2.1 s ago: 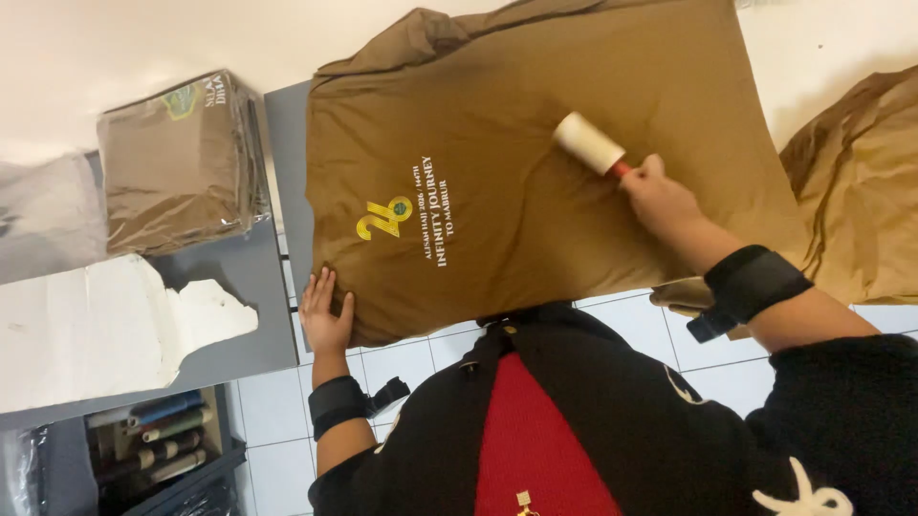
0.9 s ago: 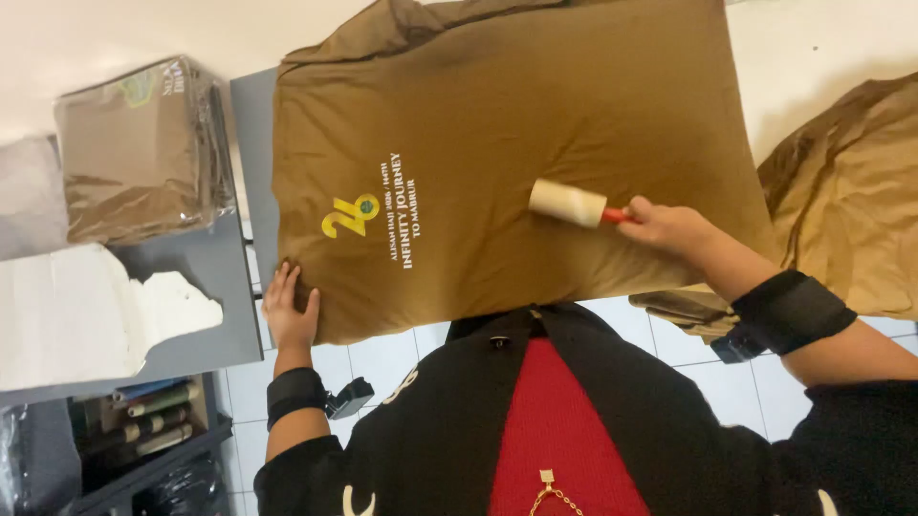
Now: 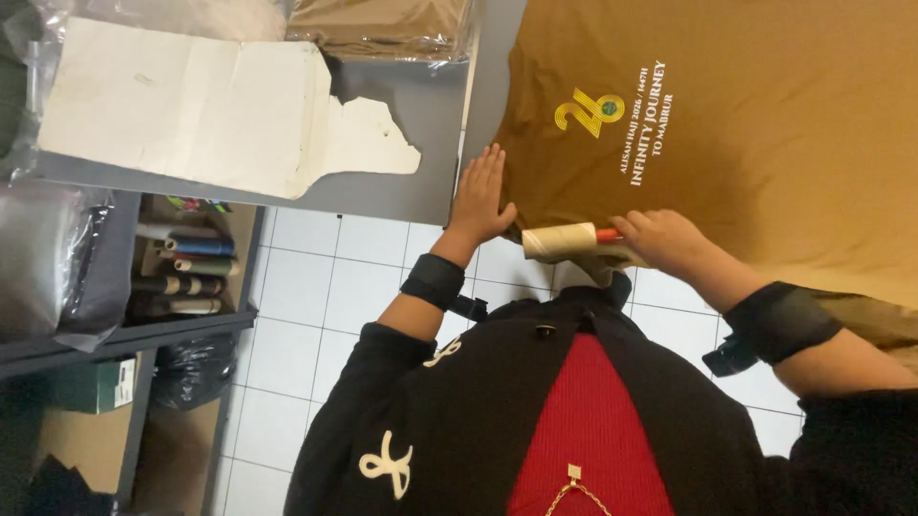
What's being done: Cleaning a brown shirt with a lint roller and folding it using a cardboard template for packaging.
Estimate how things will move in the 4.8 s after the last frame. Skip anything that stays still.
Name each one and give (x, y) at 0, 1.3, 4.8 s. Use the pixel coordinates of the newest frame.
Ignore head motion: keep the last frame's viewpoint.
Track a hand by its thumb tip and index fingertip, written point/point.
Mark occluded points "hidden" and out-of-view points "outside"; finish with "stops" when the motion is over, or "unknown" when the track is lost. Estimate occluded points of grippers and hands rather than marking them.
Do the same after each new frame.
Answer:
lint roller with red handle: (569, 239) (573, 65) hidden
white cardboard folding template: (215, 115) (215, 115) (388, 98)
left hand: (512, 204)/(500, 150) (509, 210)/(505, 154) (448, 169)/(419, 136)
right hand: (631, 241)/(618, 217) (626, 66)/(632, 55) outside

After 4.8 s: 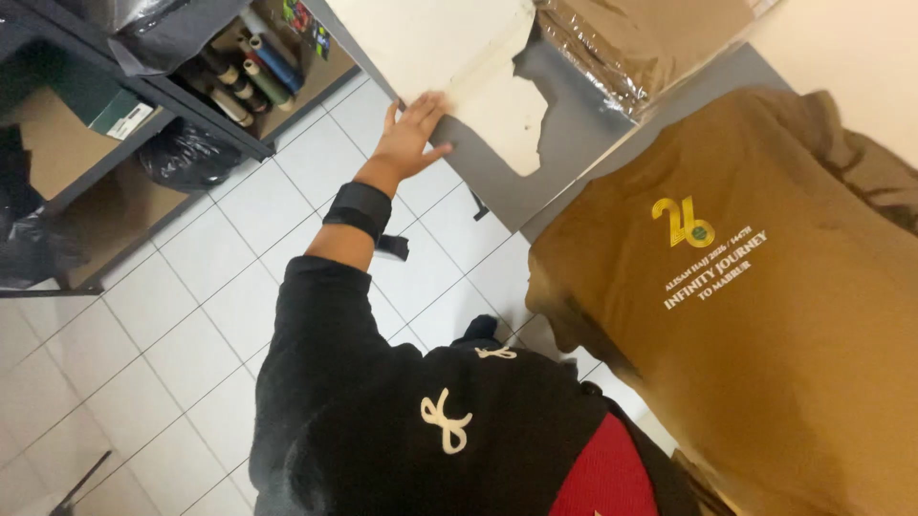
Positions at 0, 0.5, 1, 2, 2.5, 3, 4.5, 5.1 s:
white cardboard folding template: (452, 50) (432, 59) (535, 147) (661, 260) (686, 285) (703, 295) (694, 272) (682, 261)
left hand: (447, 148)/(446, 102) (458, 125)/(466, 113) (598, 163)/(615, 147) (545, 262)/(536, 190) (549, 264)/(552, 192) (544, 236)/(524, 155) (523, 184)/(522, 175) (508, 174)/(514, 163)
right hand: (843, 481)/(875, 478) (814, 492)/(847, 493) (752, 444)/(792, 443) (760, 462)/(807, 472) (684, 405)/(714, 384) (724, 426)/(745, 402) (712, 396)/(732, 379) (692, 384)/(731, 380)

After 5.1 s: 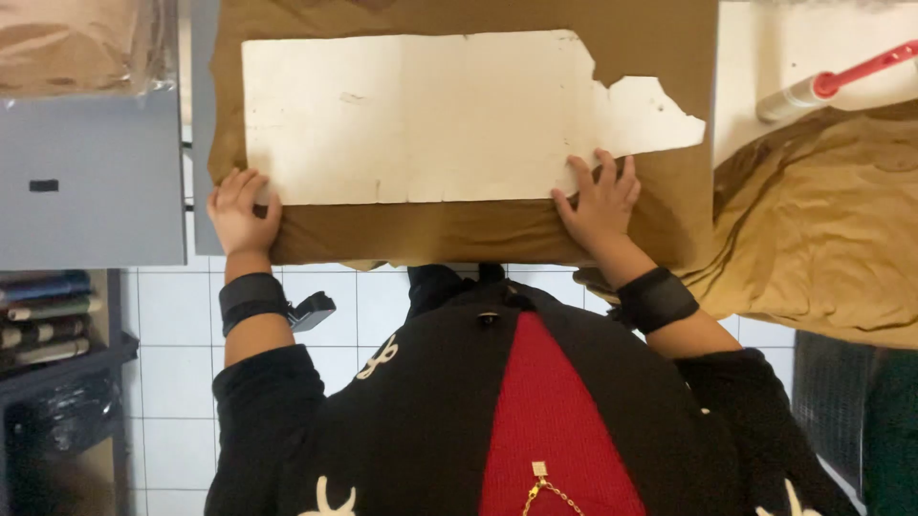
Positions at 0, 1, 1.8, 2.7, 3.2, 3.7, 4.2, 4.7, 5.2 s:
white cardboard folding template: (445, 118) (490, 88) (560, 34) stops
brown long-sleeved printed shirt: (466, 226) (466, 226) (466, 226) (503, 178) (534, 189) (577, 119) (561, 95) (535, 94) (499, 92)
left hand: (273, 192)/(266, 180) (298, 162)/(286, 143) (290, 242)/(242, 244) (385, 283)/(377, 269) (316, 264)/(321, 248) (294, 7)/(302, 13) (366, 170)/(352, 166) (371, 177)/(361, 151) (311, 141)/(296, 127)
right hand: (559, 190)/(576, 159) (588, 163)/(595, 140) (678, 216)/(708, 195) (700, 241)/(712, 225) (735, 198)/(764, 170) (814, 84)/(831, 64) (697, 133)/(718, 100) (478, 150)/(479, 122) (407, 146)/(399, 131)

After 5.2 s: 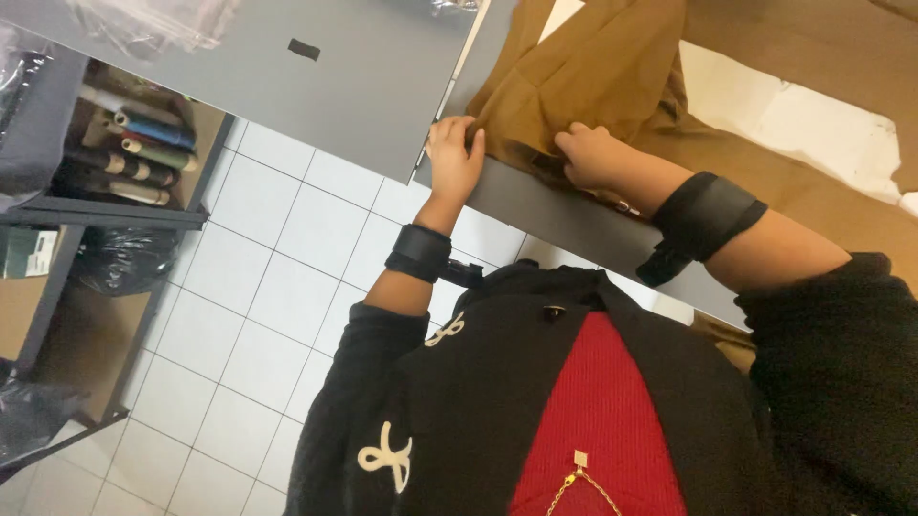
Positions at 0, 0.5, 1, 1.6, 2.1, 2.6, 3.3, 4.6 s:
brown long-sleeved printed shirt: (703, 155) (709, 171) (722, 158) (732, 175) (726, 177) (731, 177) (765, 181) (765, 181)
left hand: (482, 133)/(474, 115) (476, 147)/(494, 118) (471, 148)/(481, 118) (465, 145)/(481, 116) (529, 154)/(546, 126) (535, 161)/(553, 139) (523, 171)/(538, 145) (527, 184)/(537, 150)
right hand: (567, 167)/(564, 149) (723, 70)/(716, 56) unknown

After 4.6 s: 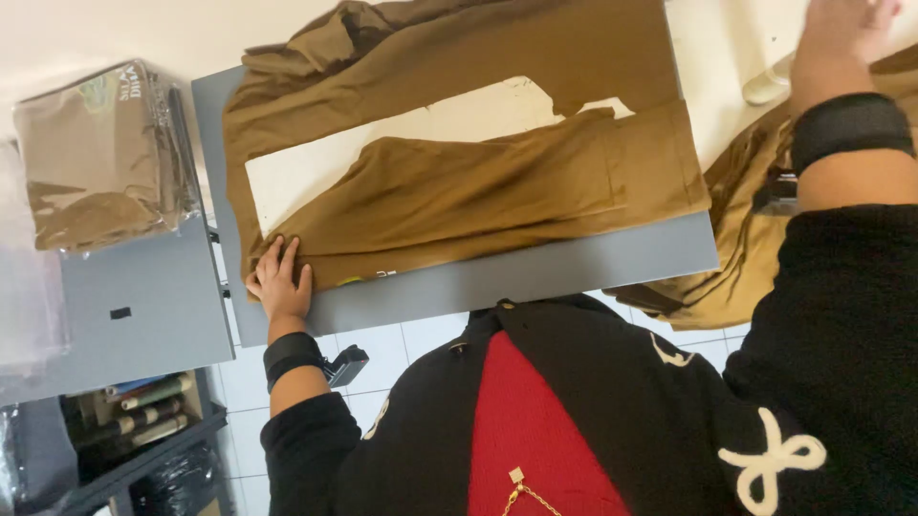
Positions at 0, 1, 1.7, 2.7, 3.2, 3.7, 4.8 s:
lint roller with red handle: hidden (907, 4) (870, 86) (645, 162) (532, 155) (545, 169) (826, 82)
left hand: (310, 269)/(296, 241) (291, 273)/(277, 245) (306, 265)/(292, 238) (337, 246)/(320, 219) (337, 248)/(320, 221) (334, 244)/(318, 218) (341, 219)/(303, 196)

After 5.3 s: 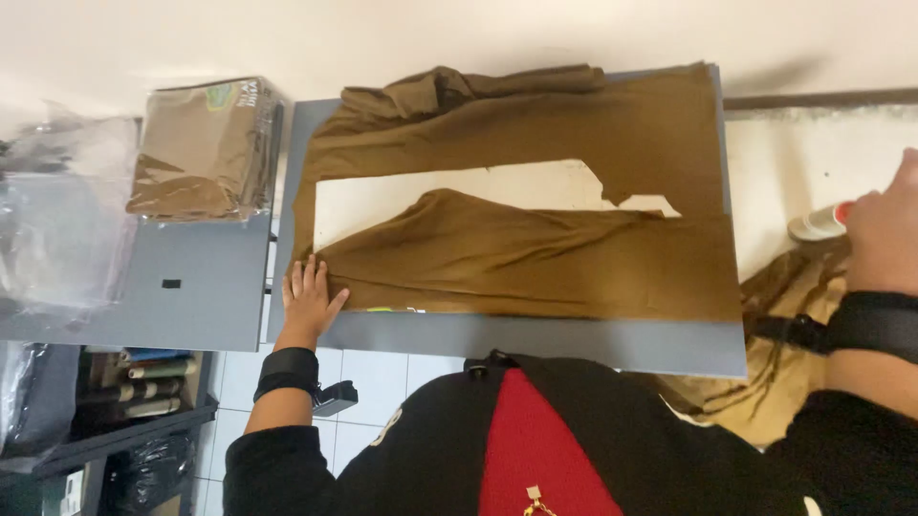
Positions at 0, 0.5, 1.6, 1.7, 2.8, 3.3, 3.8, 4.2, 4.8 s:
lint roller with red handle: (796, 258) (799, 235) stops
brown long-sleeved printed shirt: (509, 229) (520, 229) (490, 255) (483, 254) (497, 264) (501, 260) (493, 259) (485, 274) (483, 282)
left hand: (346, 290)/(321, 260) (368, 162)/(377, 123) (291, 91)/(273, 55) (248, 121)/(219, 85) (322, 396)/(315, 397) (329, 356)/(321, 368) (331, 333)/(324, 343) (336, 365)/(328, 374) (297, 353)/(280, 347)

